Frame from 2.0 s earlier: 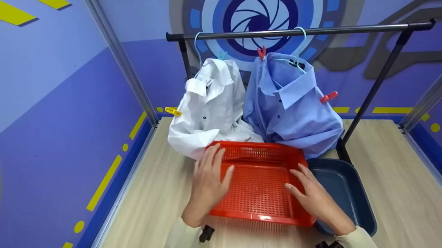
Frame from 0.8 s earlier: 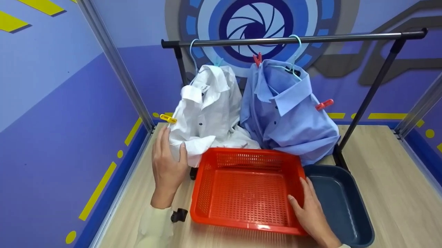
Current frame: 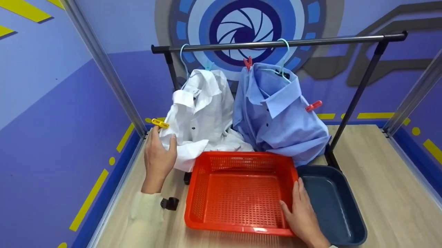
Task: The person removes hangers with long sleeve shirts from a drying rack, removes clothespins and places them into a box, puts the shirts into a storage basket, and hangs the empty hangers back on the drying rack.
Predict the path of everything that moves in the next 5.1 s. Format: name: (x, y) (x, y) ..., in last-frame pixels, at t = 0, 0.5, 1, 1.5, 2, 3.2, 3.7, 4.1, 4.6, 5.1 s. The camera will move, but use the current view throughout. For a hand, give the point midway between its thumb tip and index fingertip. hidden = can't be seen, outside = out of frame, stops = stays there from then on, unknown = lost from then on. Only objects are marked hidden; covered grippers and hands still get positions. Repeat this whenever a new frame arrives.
white long sleeve shirt: (200, 122) (200, 122) (200, 122) (203, 121) (203, 121) (200, 119) (200, 118) (201, 122) (205, 131) (208, 142)
pale blue hanger: (188, 74) (188, 74) (189, 74) (191, 75) (191, 76) (184, 71) (187, 71) (191, 80) (199, 91) (205, 105)
yellow clothespin: (160, 123) (160, 123) (165, 125) (166, 125) (167, 126) (157, 128) (155, 132) (154, 143) (155, 152) (157, 162)
turquoise clothespin: (209, 65) (209, 65) (209, 65) (214, 66) (214, 66) (209, 58) (214, 57) (223, 65) (236, 80) (244, 97)
left hand: (170, 132) (172, 132) (179, 133) (179, 133) (177, 132) (171, 134) (170, 138) (167, 144) (173, 157) (174, 168)

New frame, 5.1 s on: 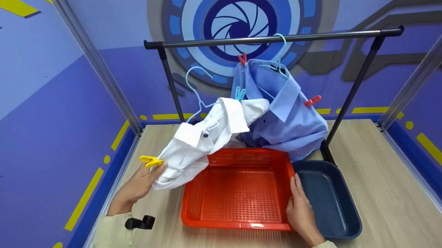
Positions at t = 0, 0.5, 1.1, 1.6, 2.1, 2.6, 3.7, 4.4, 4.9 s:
white long sleeve shirt: (204, 140) (211, 155) (214, 167) (215, 174) (217, 178) (219, 181) (219, 176) stops
pale blue hanger: (200, 103) (217, 125) (226, 152) (235, 165) (245, 177) (250, 183) (250, 178) stops
yellow clothespin: (152, 161) (160, 175) (165, 192) (171, 203) (180, 208) (185, 207) (185, 197) stops
turquoise clothespin: (240, 94) (254, 127) (257, 154) (262, 167) (269, 180) (273, 188) stops
left hand: (170, 167) (176, 183) (180, 199) (184, 212) (190, 221) (190, 223) (190, 209) stops
right hand: (293, 189) (293, 189) (293, 189) (293, 188) (293, 189) (293, 189) (277, 186) (277, 190) (277, 191)

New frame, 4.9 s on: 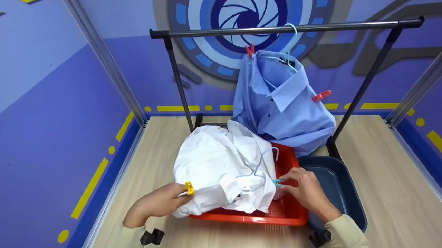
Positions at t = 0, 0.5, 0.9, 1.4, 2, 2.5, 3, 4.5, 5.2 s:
pale blue hanger: (254, 172) (253, 172) (254, 173) (247, 166) stops
turquoise clothespin: (278, 183) (278, 183) (279, 183) (281, 181) (288, 175) (304, 168) (312, 169) (311, 174) (309, 183)
right hand: (282, 185) (284, 186) (285, 187) (289, 186) (295, 179) (309, 174) (317, 174) (318, 176) (314, 183)

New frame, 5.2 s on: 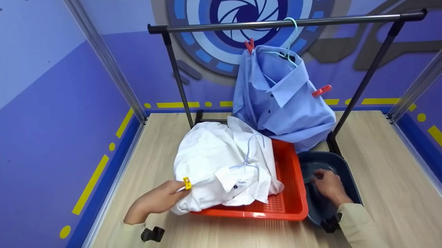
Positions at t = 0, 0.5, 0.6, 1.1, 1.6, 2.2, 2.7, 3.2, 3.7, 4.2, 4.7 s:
pale blue hanger: (246, 162) (246, 159) (247, 159) (249, 156) (261, 156) (270, 154) (272, 151) (279, 139) (278, 143) stops
yellow clothespin: (187, 183) (189, 179) (189, 176) (195, 171) (208, 167) (221, 157) (225, 152) (225, 153) stops
left hand: (193, 195) (195, 192) (196, 192) (200, 187) (209, 185) (220, 174) (222, 169) (224, 169) stops
right hand: (314, 178) (316, 177) (316, 177) (315, 169) (301, 161) (290, 157) (269, 156) (241, 154) (228, 153) stops

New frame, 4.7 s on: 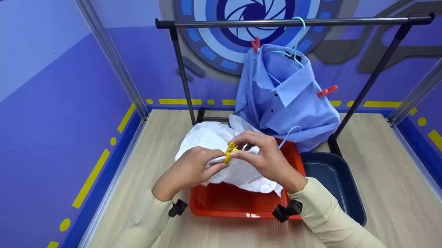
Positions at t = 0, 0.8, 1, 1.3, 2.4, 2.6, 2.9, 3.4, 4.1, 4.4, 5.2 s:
pale blue hanger: (282, 143) (282, 140) (282, 140) (284, 134) (283, 129) (282, 128) (281, 127) (280, 127) (267, 151) stops
yellow clothespin: (230, 152) (232, 152) (232, 153) (235, 151) (252, 145) (255, 145) (261, 146) (267, 146) (281, 145) (286, 146) (296, 150)
left hand: (230, 167) (227, 169) (227, 168) (226, 168) (221, 170) (221, 170) (218, 171) stops
right hand: (232, 153) (236, 151) (236, 151) (240, 150) (256, 145) (259, 145) (265, 144) (274, 144) (289, 146) (296, 148) (304, 152)

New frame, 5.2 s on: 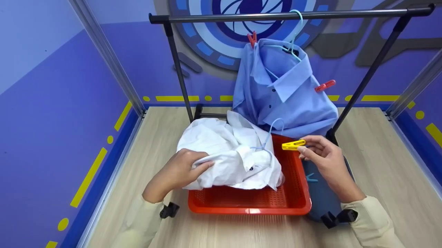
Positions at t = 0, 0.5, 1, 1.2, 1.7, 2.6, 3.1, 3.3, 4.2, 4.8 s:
yellow clothespin: (294, 145) (300, 148) (307, 151) (311, 152) (317, 155) (316, 162) (314, 167) (313, 170) (314, 169) hidden
right hand: (302, 147) (308, 149) (316, 152) (319, 153) (324, 155) (321, 163) (318, 169) (319, 175) (314, 157) (293, 145)

